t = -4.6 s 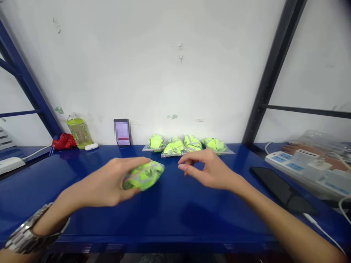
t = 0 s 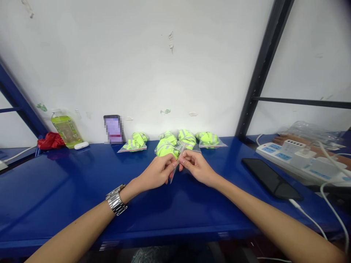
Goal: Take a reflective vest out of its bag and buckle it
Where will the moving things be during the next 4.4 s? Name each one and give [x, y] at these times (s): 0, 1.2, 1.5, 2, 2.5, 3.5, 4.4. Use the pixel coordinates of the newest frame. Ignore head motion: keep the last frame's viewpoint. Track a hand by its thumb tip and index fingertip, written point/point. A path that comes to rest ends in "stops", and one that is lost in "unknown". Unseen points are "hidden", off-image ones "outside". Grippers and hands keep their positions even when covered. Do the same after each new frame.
neon yellow reflective strap vest with black buckle: [167, 152] [173, 156] [173, 156] [170, 158] [184, 162] [180, 163] [177, 164]
clear plastic zip bag: [169, 156] [175, 160] [177, 158] [173, 161] [137, 135] [154, 139] hidden
left hand: [179, 164]/[176, 170] [160, 148]/[160, 154] [159, 145]/[156, 150] [154, 146]/[152, 151] [116, 131]/[119, 135] [158, 139]/[157, 137] [161, 150]/[158, 149]
right hand: [178, 160]/[180, 165] [178, 169]/[184, 160] [179, 166]/[182, 156] [177, 167]/[178, 162] [195, 159]/[193, 157] [202, 161]/[189, 154] [197, 163]/[191, 143]

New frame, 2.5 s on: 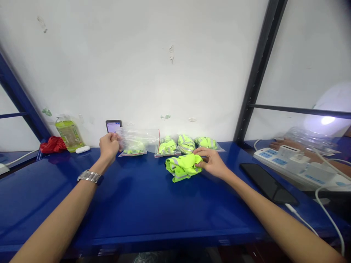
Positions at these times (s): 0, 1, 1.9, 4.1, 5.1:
neon yellow reflective strap vest with black buckle: [184, 167] [180, 167] [177, 168] [181, 151] [182, 155]
clear plastic zip bag: [139, 140] [155, 143] hidden [149, 145] [149, 145]
left hand: [119, 136]/[122, 139] [158, 143]/[158, 141] [162, 155]/[159, 153] [174, 177]/[188, 160] [175, 180]/[175, 172]
right hand: [194, 164]/[193, 161] [201, 166]/[188, 159] [196, 168]/[190, 147] [182, 147]/[181, 142] [187, 147]/[184, 147]

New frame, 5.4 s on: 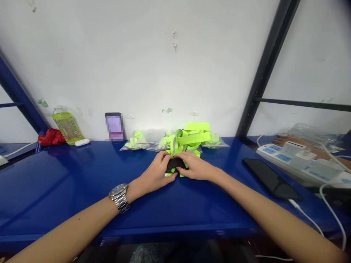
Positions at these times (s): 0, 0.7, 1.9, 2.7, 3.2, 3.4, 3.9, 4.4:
neon yellow reflective strap vest with black buckle: [184, 146] [185, 147] [184, 150] [184, 149] [186, 149] [186, 149] [193, 144] [192, 144]
left hand: [175, 174]/[176, 160] [174, 173]/[175, 161] [174, 175]/[172, 158] [172, 174]/[170, 157] [177, 177]/[178, 159] [177, 176]/[178, 158] [191, 180]/[193, 180] [182, 148]/[190, 153]
right hand: [178, 169]/[173, 162] [179, 169]/[178, 163] [186, 178]/[182, 162] [190, 176]/[187, 166] [188, 180]/[187, 170] [186, 180]/[180, 165] [188, 158]/[187, 148] [185, 161]/[188, 152]

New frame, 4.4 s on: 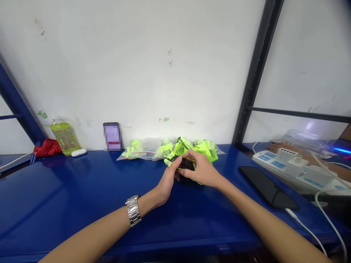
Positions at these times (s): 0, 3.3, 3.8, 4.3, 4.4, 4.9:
neon yellow reflective strap vest with black buckle: [188, 153] [180, 169] [179, 170] [178, 165] [178, 166] [183, 161]
right hand: [181, 170]/[183, 161] [178, 173]/[187, 175] [177, 174]/[184, 176] [178, 170]/[178, 171] [179, 168]/[178, 169] [186, 156]/[186, 159]

